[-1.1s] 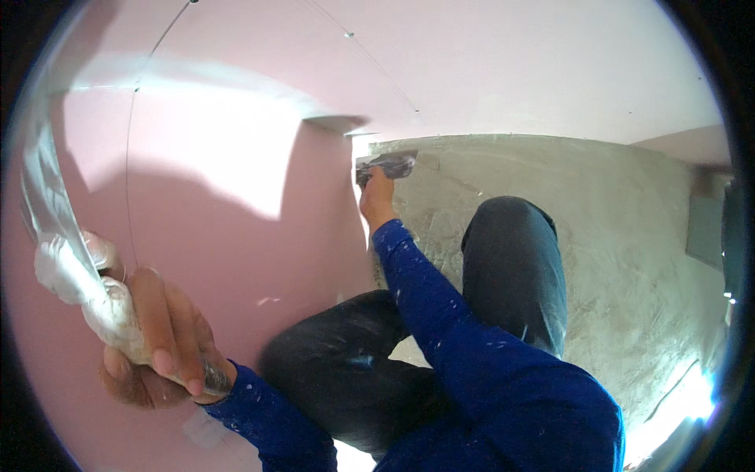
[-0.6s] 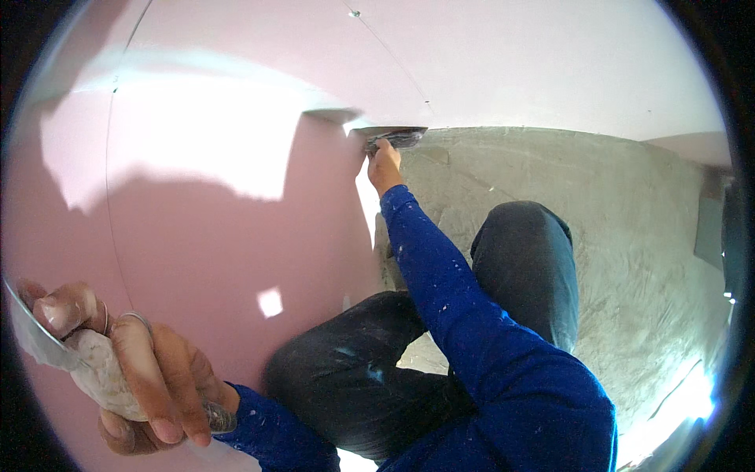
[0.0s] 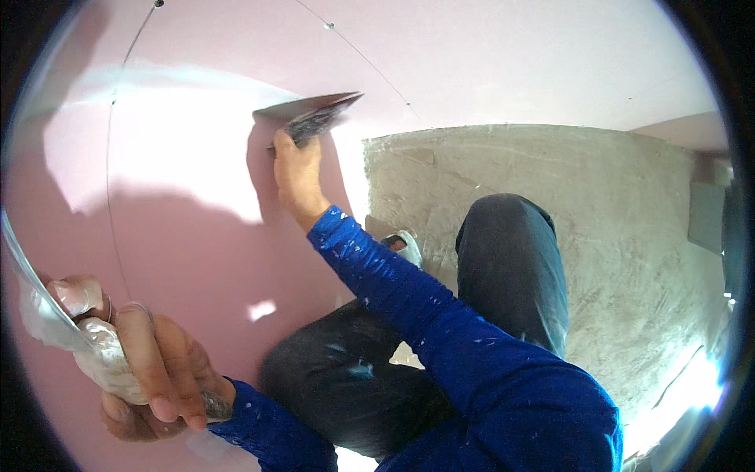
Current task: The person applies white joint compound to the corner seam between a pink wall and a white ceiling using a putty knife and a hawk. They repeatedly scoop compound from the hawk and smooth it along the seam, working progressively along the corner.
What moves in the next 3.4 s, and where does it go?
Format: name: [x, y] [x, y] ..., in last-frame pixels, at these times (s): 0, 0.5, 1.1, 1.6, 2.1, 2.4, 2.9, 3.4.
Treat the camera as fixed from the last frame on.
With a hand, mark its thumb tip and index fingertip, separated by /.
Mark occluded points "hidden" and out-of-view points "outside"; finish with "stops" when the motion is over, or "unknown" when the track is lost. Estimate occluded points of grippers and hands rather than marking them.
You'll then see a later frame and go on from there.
wide putty knife with handle: [65, 324] [64, 320] [67, 326] [97, 299] [400, 157] [641, 397] hidden hidden
dark rectangular steel scraper: [316, 120] [385, 153] [379, 142] [312, 120] [406, 211] [474, 287] hidden hidden
left hand: [118, 394]/[72, 261] [115, 394]/[76, 257] [129, 396]/[74, 268] [148, 376]/[114, 266] [331, 293]/[372, 174] outside/[624, 364] unknown
right hand: [281, 134]/[284, 125] [365, 160]/[365, 155] [361, 147]/[366, 143] [276, 130]/[281, 119] [369, 225]/[355, 224] [472, 314]/[445, 310] unknown

